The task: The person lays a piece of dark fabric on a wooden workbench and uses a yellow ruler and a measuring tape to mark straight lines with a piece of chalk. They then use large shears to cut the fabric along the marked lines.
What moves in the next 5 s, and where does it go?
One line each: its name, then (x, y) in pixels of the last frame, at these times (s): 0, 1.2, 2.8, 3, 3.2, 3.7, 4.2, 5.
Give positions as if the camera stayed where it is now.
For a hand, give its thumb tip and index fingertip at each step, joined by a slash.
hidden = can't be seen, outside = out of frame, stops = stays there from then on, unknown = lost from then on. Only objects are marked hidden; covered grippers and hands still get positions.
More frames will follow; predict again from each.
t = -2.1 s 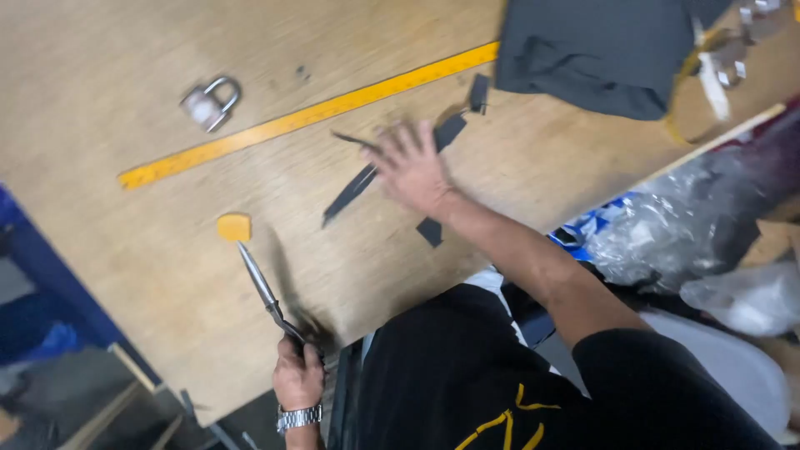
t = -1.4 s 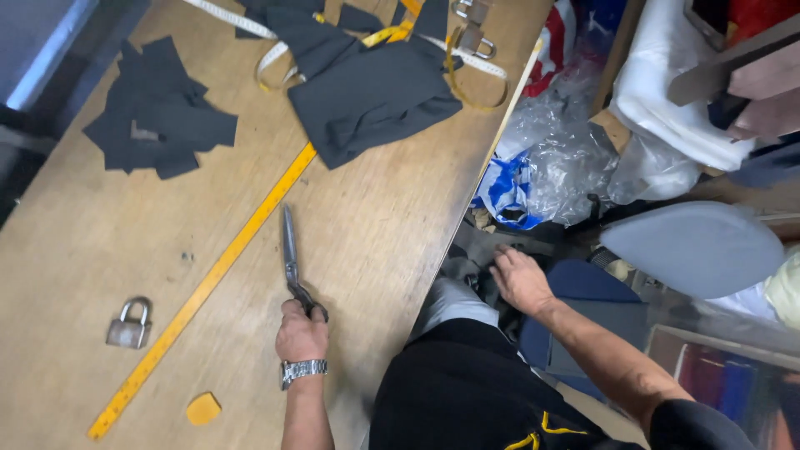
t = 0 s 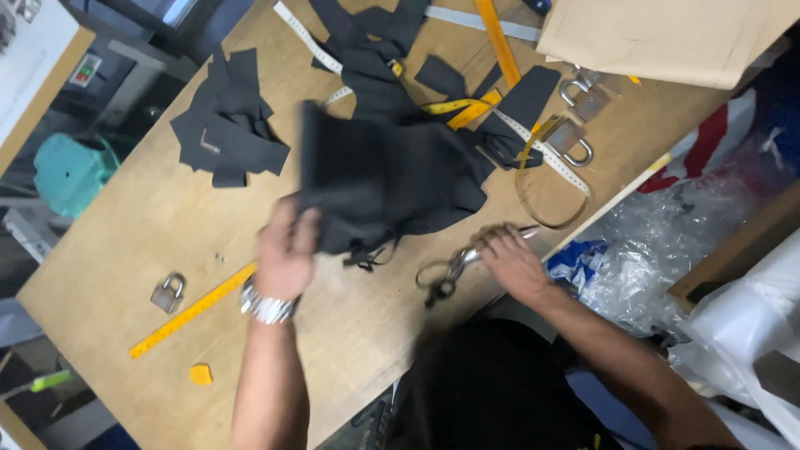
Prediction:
large metal shears: (465, 259) (531, 177) stops
large dark fabric piece: (381, 175) (370, 232) (69, 380) (258, 300) (289, 285) (304, 276) (322, 278) (323, 287)
thin dark fabric strip: (369, 256) (395, 315) (395, 315) (395, 315) (395, 315) (445, 298) hidden hidden
left hand: (309, 210)/(314, 205) (281, 281)/(263, 270) outside (180, 391)/(179, 388) (241, 380)/(242, 372) (275, 373)/(254, 372) (290, 421)/(288, 421) (193, 328)/(173, 313)
right hand: (478, 257)/(481, 253) (406, 251)/(405, 229) (357, 258)/(349, 238) (341, 316)/(316, 302) (370, 321)/(349, 300) (432, 322)/(445, 309) (363, 314)/(359, 275) (339, 350)/(346, 309)

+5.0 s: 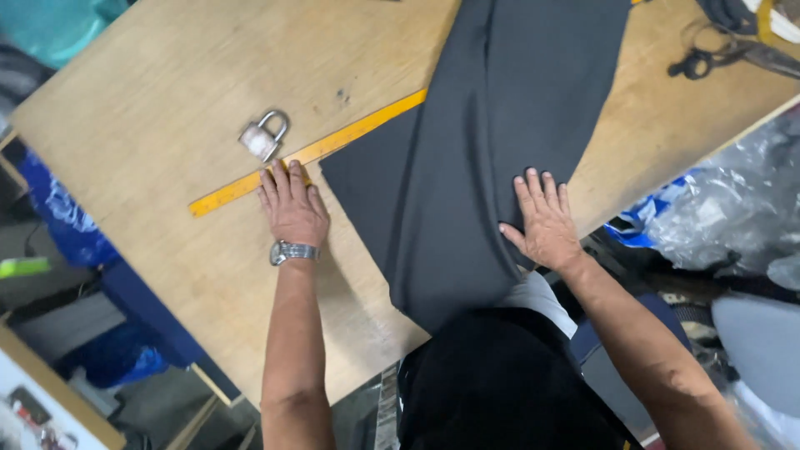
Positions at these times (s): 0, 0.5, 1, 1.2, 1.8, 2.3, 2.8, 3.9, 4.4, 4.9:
large dark fabric piece: (481, 156) (465, 174) (444, 200) (458, 186) (421, 164) (393, 238) (440, 229) (475, 191) (478, 195) (427, 230)
long yellow ruler: (394, 110) (408, 71) stops
left hand: (314, 188)/(293, 163) (311, 142)/(288, 120) (321, 256)/(314, 241) (369, 280)/(369, 254) (309, 236)/(305, 222) (226, 298)/(212, 304) (373, 308)/(333, 302) (355, 320)/(319, 321) (336, 275)/(307, 262) (318, 277)/(277, 270)
right hand: (501, 229)/(519, 179) (478, 250)/(496, 207) (526, 173)/(537, 152) (572, 85)/(600, 60) outside (605, 203)/(612, 189) (629, 189)/(630, 177) unknown

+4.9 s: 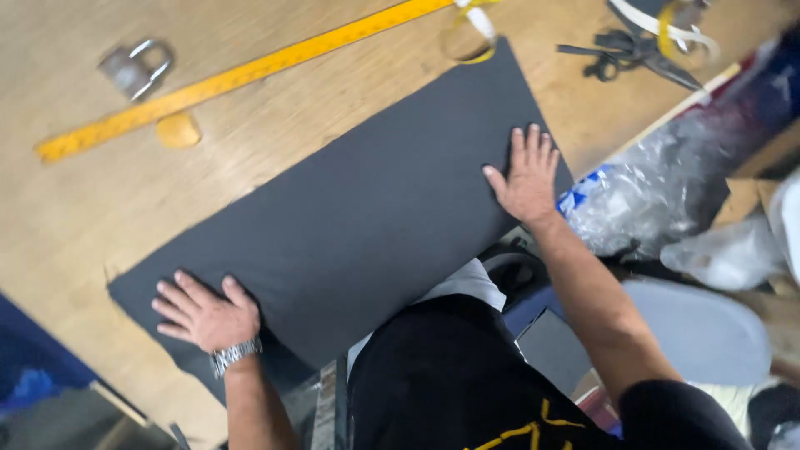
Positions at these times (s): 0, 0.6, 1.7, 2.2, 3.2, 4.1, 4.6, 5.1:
large dark fabric piece: (362, 225) (376, 221) (406, 215) stops
long yellow ruler: (294, 54) (294, 54) outside outside (452, 134) (397, 93) (333, 114) (266, 121)
yellow and white measuring tape: (472, 27) (472, 27) (472, 27) (467, 6) (425, 3) stops
left hand: (232, 279)/(180, 274) (290, 249)/(240, 239) (325, 62)/(319, 56) (122, 70)/outside (292, 251)/(263, 223) (261, 230)/(245, 219) (261, 227)/(249, 216) (254, 226)/(243, 215)
right hand: (487, 172)/(518, 131) (493, 89)/(515, 47) (525, 110)/(550, 67) (466, 33)/(466, 13) (473, 103)/(504, 70) (472, 73)/(516, 47) (465, 88)/(513, 53) unknown

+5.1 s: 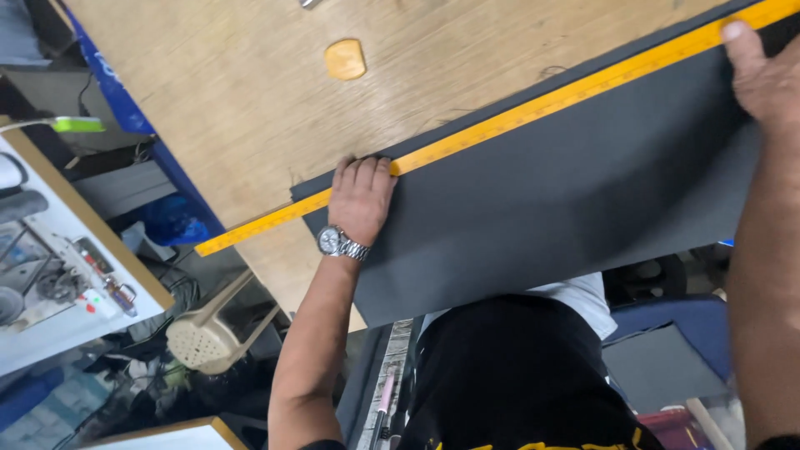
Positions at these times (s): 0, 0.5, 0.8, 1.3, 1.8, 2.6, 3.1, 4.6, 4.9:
long yellow ruler: (512, 119) (541, 109) (511, 125) (572, 104) (691, 61) (532, 122) (474, 155) (488, 141) (473, 152)
yellow tailor's chalk: (345, 59) (351, 57) (358, 68) (628, 48) outside (436, 161) (431, 216) stops
left hand: (396, 173)/(388, 160) (354, 81)/(337, 44) (376, 74)/(354, 72) (643, 51)/(639, 40) outside (452, 167)/(439, 162) (428, 219)/(423, 203) (377, 193)/(367, 182) (387, 196)/(386, 181)

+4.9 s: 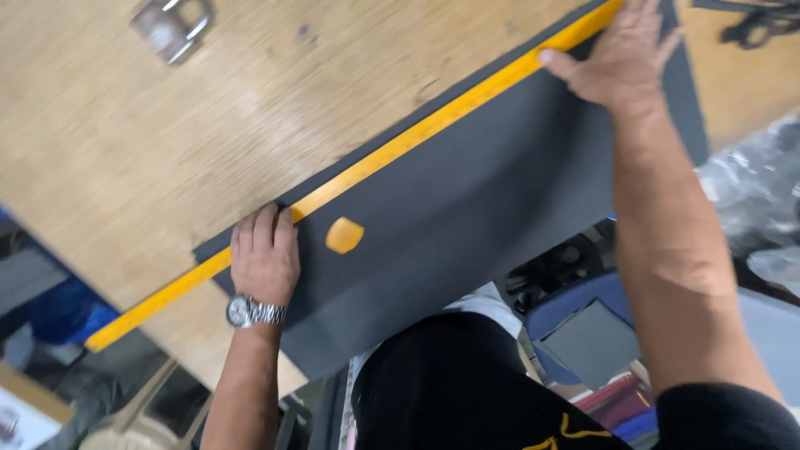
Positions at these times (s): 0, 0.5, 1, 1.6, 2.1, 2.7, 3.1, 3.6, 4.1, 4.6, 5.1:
long yellow ruler: (369, 165) (362, 166) (351, 169) (355, 163) (389, 149) (383, 155) (368, 168) (384, 155) (369, 171) (348, 172) (292, 121)
yellow tailor's chalk: (344, 235) (344, 235) (344, 235) (346, 234) (462, 72) (380, 141) (210, 238) (297, 188) (234, 203) (174, 217) (174, 217)
left hand: (292, 224)/(288, 210) (297, 222)/(300, 208) (309, 227)/(300, 210) (349, 241)/(338, 235) (457, 75)/(456, 69) (358, 161)/(375, 140) (202, 248)/(198, 238) (284, 199)/(279, 202) (240, 242)/(242, 254) (237, 270)/(213, 249) (174, 212)/(152, 204)
right hand: (540, 56)/outside (536, 56)/(605, 10) (421, 138)/(488, 91) (403, 144)/(489, 89) (413, 132)/(491, 86) (402, 142)/(486, 90) (404, 146)/(484, 81) (412, 135)/(473, 100) (376, 158)/(444, 101) (368, 158)/(442, 116) (412, 171)/(457, 136)

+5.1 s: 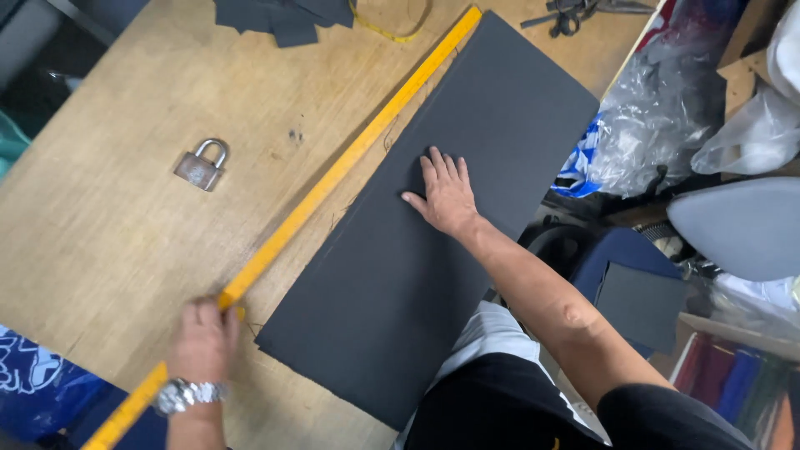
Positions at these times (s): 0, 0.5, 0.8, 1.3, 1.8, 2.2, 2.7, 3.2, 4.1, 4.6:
yellow tailor's chalk: (238, 314) (238, 314) (238, 314) (238, 314) (238, 314) (238, 314) (238, 314) (235, 315) (514, 75) (534, 40)
yellow and white measuring tape: (394, 31) (394, 31) (394, 31) (394, 31) outside outside outside outside (512, 10) (495, 19)
left hand: (233, 307)/(214, 306) (365, 281)/(357, 266) (397, 254)/(387, 248) (401, 244)/(379, 249) (415, 223)/(390, 223) (579, 64)/(564, 53) (538, 82)/(541, 80) (275, 285)/(272, 292) (516, 75)/(509, 65) (523, 68)/(499, 38)
right hand: (404, 195)/(424, 158) (474, 107)/(486, 82) (526, 17)/outside outside outside outside (569, 84)/(558, 86) (532, 126)/(530, 135) (561, 101)/(560, 116) (563, 66)/(558, 63)

